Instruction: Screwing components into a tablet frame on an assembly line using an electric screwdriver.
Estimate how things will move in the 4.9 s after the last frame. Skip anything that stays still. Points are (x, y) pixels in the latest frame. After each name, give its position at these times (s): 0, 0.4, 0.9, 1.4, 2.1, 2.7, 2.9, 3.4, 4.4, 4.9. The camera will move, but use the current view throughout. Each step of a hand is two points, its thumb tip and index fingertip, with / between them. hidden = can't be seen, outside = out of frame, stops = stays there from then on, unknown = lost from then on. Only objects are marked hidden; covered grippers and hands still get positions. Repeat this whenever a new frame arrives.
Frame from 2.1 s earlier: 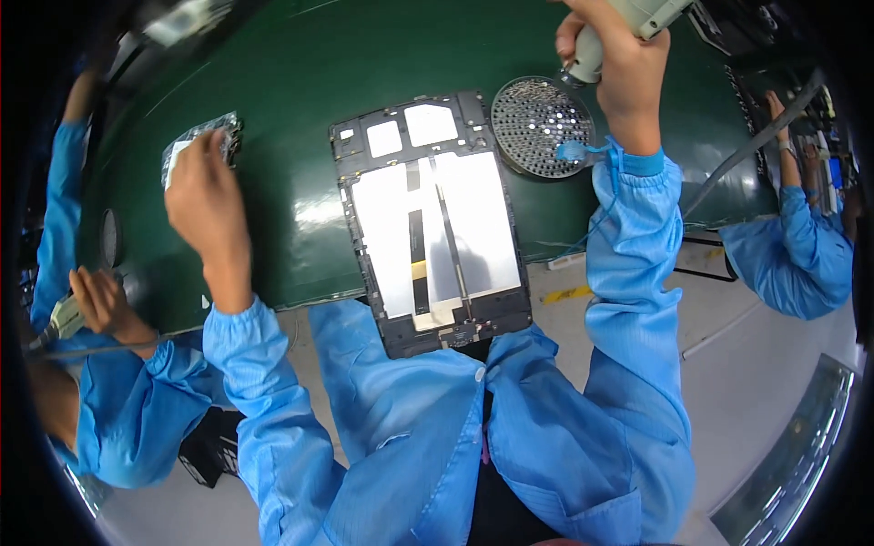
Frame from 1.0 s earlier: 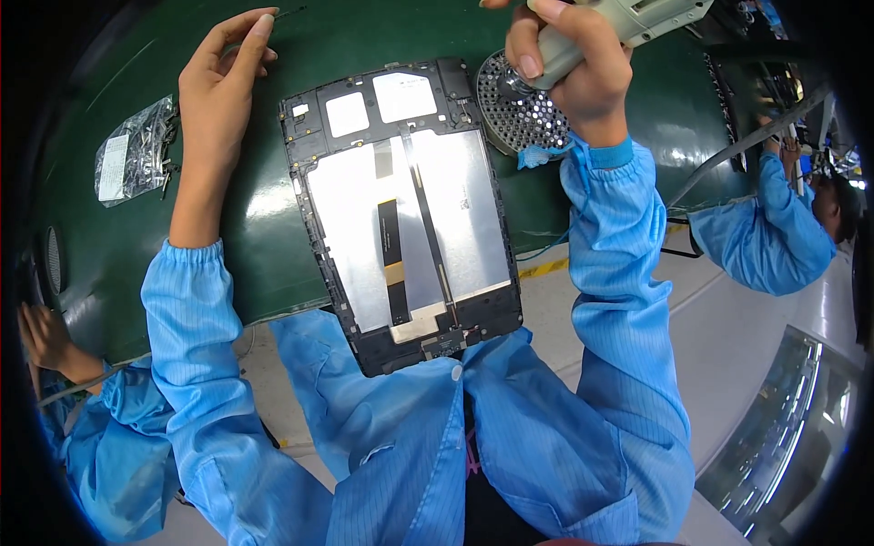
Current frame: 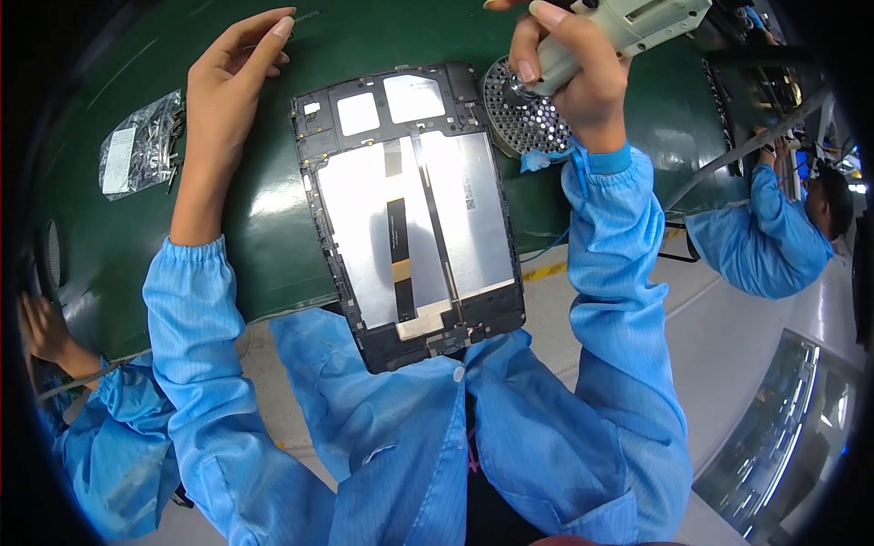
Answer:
electric screwdriver: (612, 34) outside outside (299, 9) (293, 29) (273, 28) outside outside (674, 15) outside
open tablet frame: (410, 218) (410, 218) (410, 218) (410, 218) (410, 218) (410, 218) (410, 218) (371, 213) outside outside
small metal bracket: (306, 16) (325, 80) (333, 81) hidden hidden hidden hidden hidden hidden hidden
left hand: (280, 30)/(284, 17) (296, 89)/(306, 84) (304, 94)/(311, 86) (302, 98)/(306, 90) (302, 93)/(301, 96) (299, 86)/(306, 80) (248, 280)/(270, 302) (348, 316)/(341, 296) outside outside
right hand: (546, 9)/outside outside outside outside/(221, 9) outside/(226, 20) (192, 5)/(196, 11) (225, 10)/(235, 7) outside outside outside

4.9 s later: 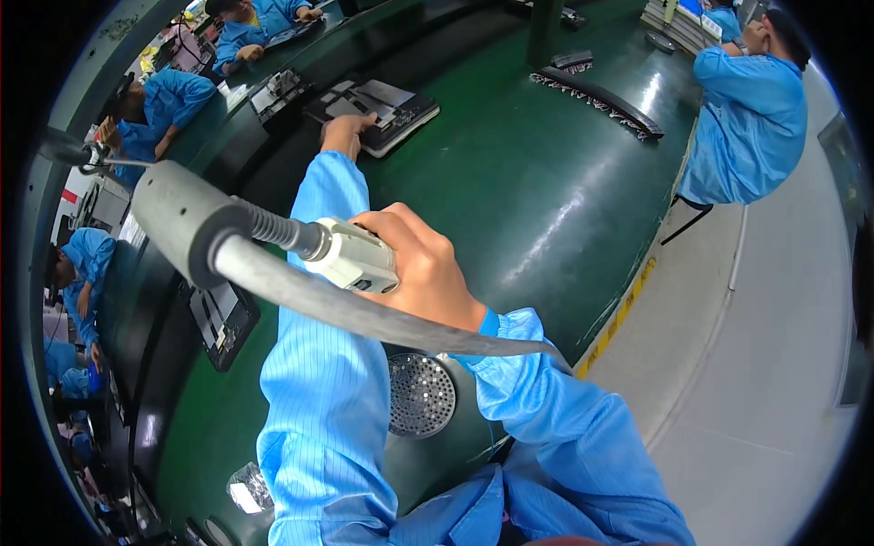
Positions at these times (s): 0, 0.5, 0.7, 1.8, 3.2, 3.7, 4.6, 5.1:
electric screwdriver: (355, 257) (351, 245) (397, 233) (357, 267) (356, 388) (354, 379) (351, 389) (297, 489)
open tablet frame: (374, 111) (282, 209) (285, 426) (408, 495) stops
left hand: (377, 100)/(356, 116) (247, 188)/(242, 184) (258, 440)/(224, 417) (293, 493)/(282, 494) (243, 449)/(232, 433) (243, 441)/(231, 424) (271, 441)/(271, 425) (317, 463)/(322, 453)
right hand: (352, 279)/(348, 232) (361, 254)/(360, 221) (350, 229)/(360, 211) (318, 280)/(312, 263) (318, 394)/(318, 386) (317, 383)/(315, 377) (316, 395)/(310, 385) (254, 489)/(257, 473)

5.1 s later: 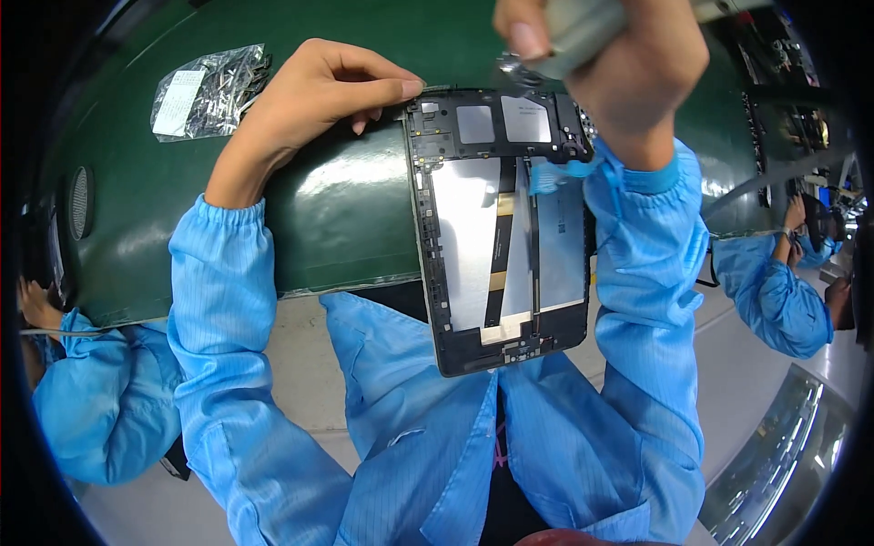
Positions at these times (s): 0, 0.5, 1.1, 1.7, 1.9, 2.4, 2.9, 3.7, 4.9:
electric screwdriver: (601, 25) (509, 5) (491, 12) (493, 13) (481, 11) (487, 10) outside hidden hidden
left hand: (411, 88)/(416, 90) (416, 94)/(418, 95) (410, 90)/(413, 87) (419, 85)/(423, 92) (416, 85)/(422, 91) (421, 88)/(427, 93) (428, 82)/(432, 62) (397, 56)/(450, 82) (399, 62)/(445, 106)

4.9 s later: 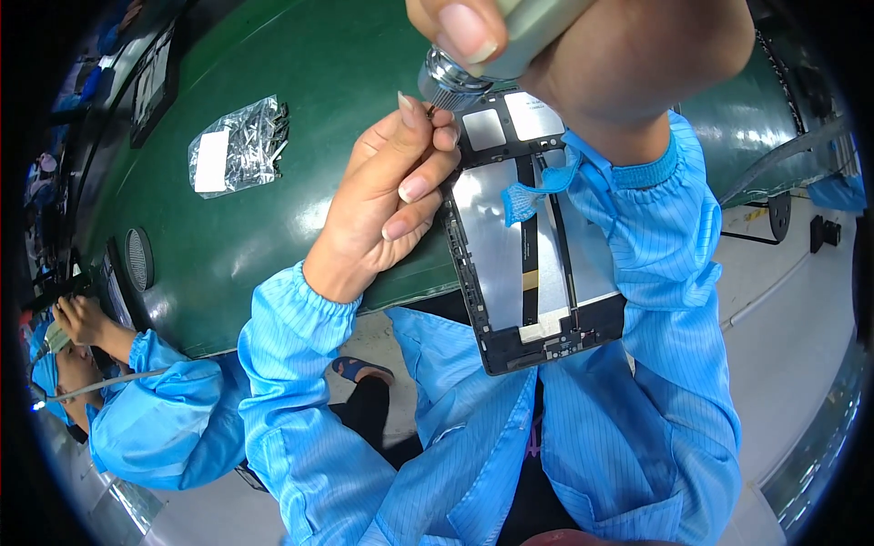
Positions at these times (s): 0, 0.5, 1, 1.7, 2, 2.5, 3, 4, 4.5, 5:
electric screwdriver: hidden hidden (490, 28) (431, 55) (432, 56) (395, 70) outside outside outside (730, 12)
open tablet frame: (530, 235) (530, 235) (530, 235) (530, 235) (530, 235) (530, 235) (530, 235) outside outside outside
left hand: (387, 92)/(442, 122) (387, 97)/(439, 120) (346, 66)/(372, 70) (410, 105)/(408, 100) (414, 105)/(413, 110) (403, 101)/(404, 100) (462, 322)/(464, 301) outside outside outside

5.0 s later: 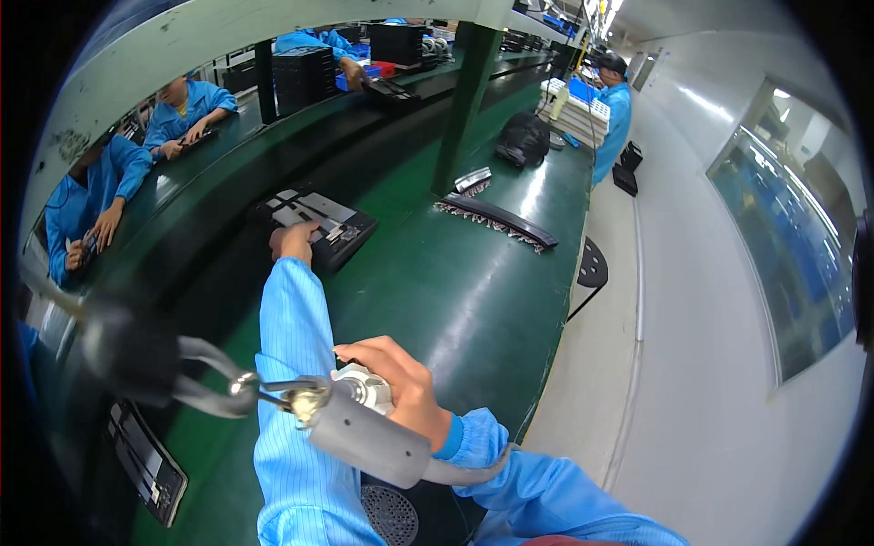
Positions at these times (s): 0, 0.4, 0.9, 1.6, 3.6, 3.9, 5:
electric screwdriver: (361, 390) (337, 390) (344, 355) (343, 403) (354, 521) stops
open tablet frame: (317, 225) (245, 260) outside outside stops
small metal bracket: hidden hidden hidden hidden hidden (216, 545) outside
left hand: (307, 226)/(281, 241) (211, 258)/(196, 243) outside outside outside outside outside
right hand: (341, 405)/(336, 351) (334, 388)/(333, 356) (301, 371)/(304, 358) (304, 415)/(288, 397) (314, 527)/(311, 521) (314, 530)/(312, 523) (315, 532)/(295, 516)

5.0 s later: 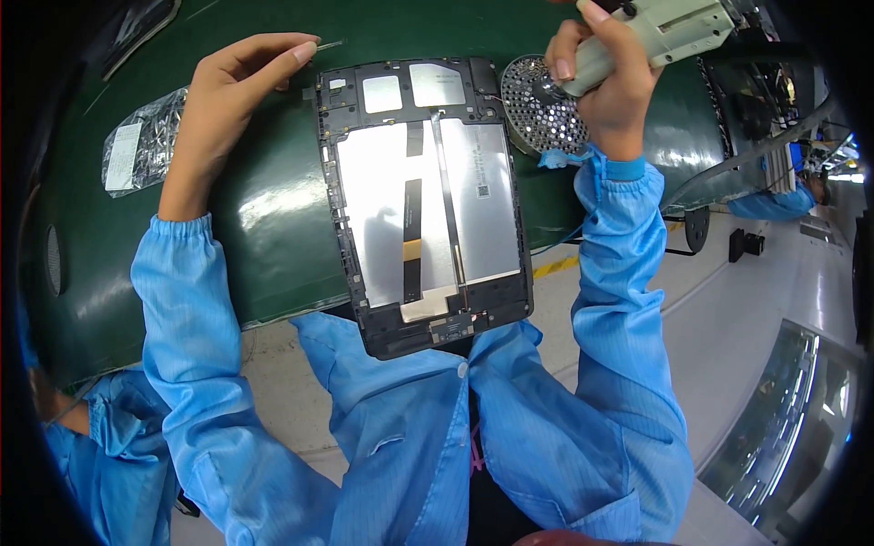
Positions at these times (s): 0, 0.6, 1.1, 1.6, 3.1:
electric screwdriver: (645, 41) (363, 9) (334, 21) (340, 15) outside
small metal bracket: (328, 45) (353, 65) hidden hidden hidden
left hand: (300, 52)/(308, 41) (326, 70)/(331, 64) (324, 71)/(328, 64) (320, 66)/(328, 66) (223, 296)/(268, 306)
right hand: (593, 6)/outside outside outside outside outside

